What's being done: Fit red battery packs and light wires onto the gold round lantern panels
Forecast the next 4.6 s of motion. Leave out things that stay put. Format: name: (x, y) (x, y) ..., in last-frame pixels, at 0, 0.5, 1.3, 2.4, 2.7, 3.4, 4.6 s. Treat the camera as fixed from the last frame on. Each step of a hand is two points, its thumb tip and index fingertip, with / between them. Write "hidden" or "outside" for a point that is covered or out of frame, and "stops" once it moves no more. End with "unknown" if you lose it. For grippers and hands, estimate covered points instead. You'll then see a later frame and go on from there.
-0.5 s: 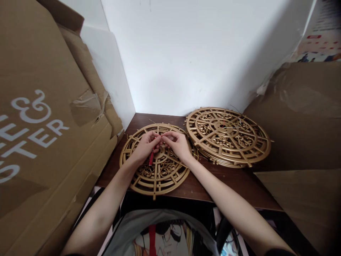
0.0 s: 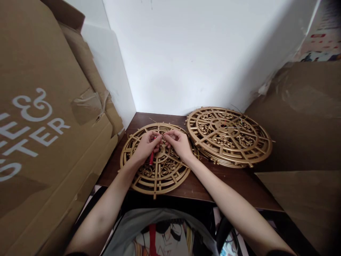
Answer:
red battery pack: (152, 156) (151, 156) (154, 149) (153, 142) (152, 143) (150, 148) (148, 142)
thin gold wire: (163, 136) (162, 136) (160, 134) (163, 135) (163, 135) (160, 137) (153, 153)
left hand: (166, 137)/(161, 138) (165, 137)/(160, 138) (160, 135)/(155, 129) (163, 138)/(162, 132) (163, 138)/(162, 132) (160, 136)/(159, 131) (148, 131)/(147, 128)
right hand: (163, 135)/(165, 137) (161, 138)/(163, 138) (162, 134)/(164, 137) (164, 134)/(165, 137) (164, 134)/(165, 138) (161, 139)/(161, 141) (152, 155)/(155, 157)

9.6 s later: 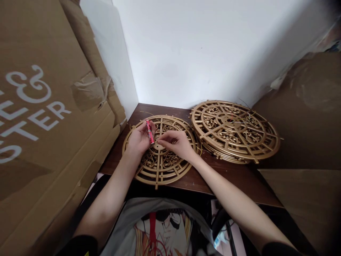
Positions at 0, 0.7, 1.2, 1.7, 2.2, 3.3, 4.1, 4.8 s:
thin gold wire: (157, 141) (160, 134) (161, 133) (163, 133) (156, 140) (163, 131) (167, 128) (155, 144)
right hand: (157, 143)/(158, 143) (163, 136)/(160, 135) (162, 136)/(161, 136) (164, 133)/(164, 135) (158, 142)/(156, 143) (164, 132)/(163, 131) (167, 128)/(168, 130) (156, 146)/(157, 147)

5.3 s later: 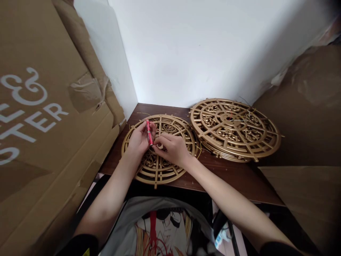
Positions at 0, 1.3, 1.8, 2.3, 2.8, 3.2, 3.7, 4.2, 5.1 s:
thin gold wire: (153, 144) (153, 146) (160, 131) (167, 127) (164, 129) (161, 136) stops
left hand: (147, 122)/(147, 121) (150, 124)/(151, 123) (150, 121)/(150, 117) (164, 139)/(164, 135) (161, 139)/(163, 136) (159, 138)/(161, 137) (159, 138)/(159, 132) stops
right hand: (154, 145)/(156, 146) (153, 148)/(157, 152) (161, 133)/(159, 137) (168, 124)/(164, 132) (167, 128)/(165, 126) (165, 137)/(161, 139) (161, 141)/(158, 138) (160, 139)/(160, 140) (163, 138)/(161, 137)

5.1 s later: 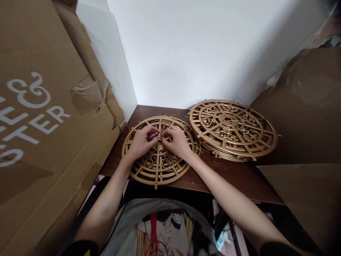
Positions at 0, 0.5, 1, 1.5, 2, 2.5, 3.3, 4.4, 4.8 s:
red battery pack: (152, 136) (152, 136) (150, 135) (150, 134) (147, 133) (141, 134) (148, 135) (152, 139) (153, 138)
thin gold wire: (161, 137) (160, 138) (163, 130) (164, 128) (164, 128) (163, 129) (160, 132) (164, 131) (164, 130)
left hand: (158, 137)/(160, 134) (159, 137)/(160, 133) (158, 135)/(158, 131) (157, 136)/(154, 124) (156, 131)/(156, 130) (150, 129)/(151, 127) (158, 134)/(158, 134) (163, 139)/(162, 138) (161, 137)/(160, 139)
right hand: (163, 139)/(161, 139) (159, 141)/(161, 141) (165, 131)/(164, 133) (166, 128)/(167, 128) (165, 128)/(167, 128) (164, 130)/(164, 130) (161, 134)/(159, 135) (165, 129)/(166, 130) (164, 129)/(166, 130)

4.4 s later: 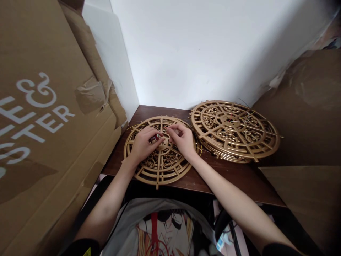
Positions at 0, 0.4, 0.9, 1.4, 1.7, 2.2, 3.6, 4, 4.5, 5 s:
left hand: (164, 139)/(163, 138) (162, 137)/(161, 139) (162, 137)/(160, 141) (155, 136)/(154, 141) (166, 133)/(167, 131) (168, 131)/(165, 132) (164, 131)/(161, 131) stops

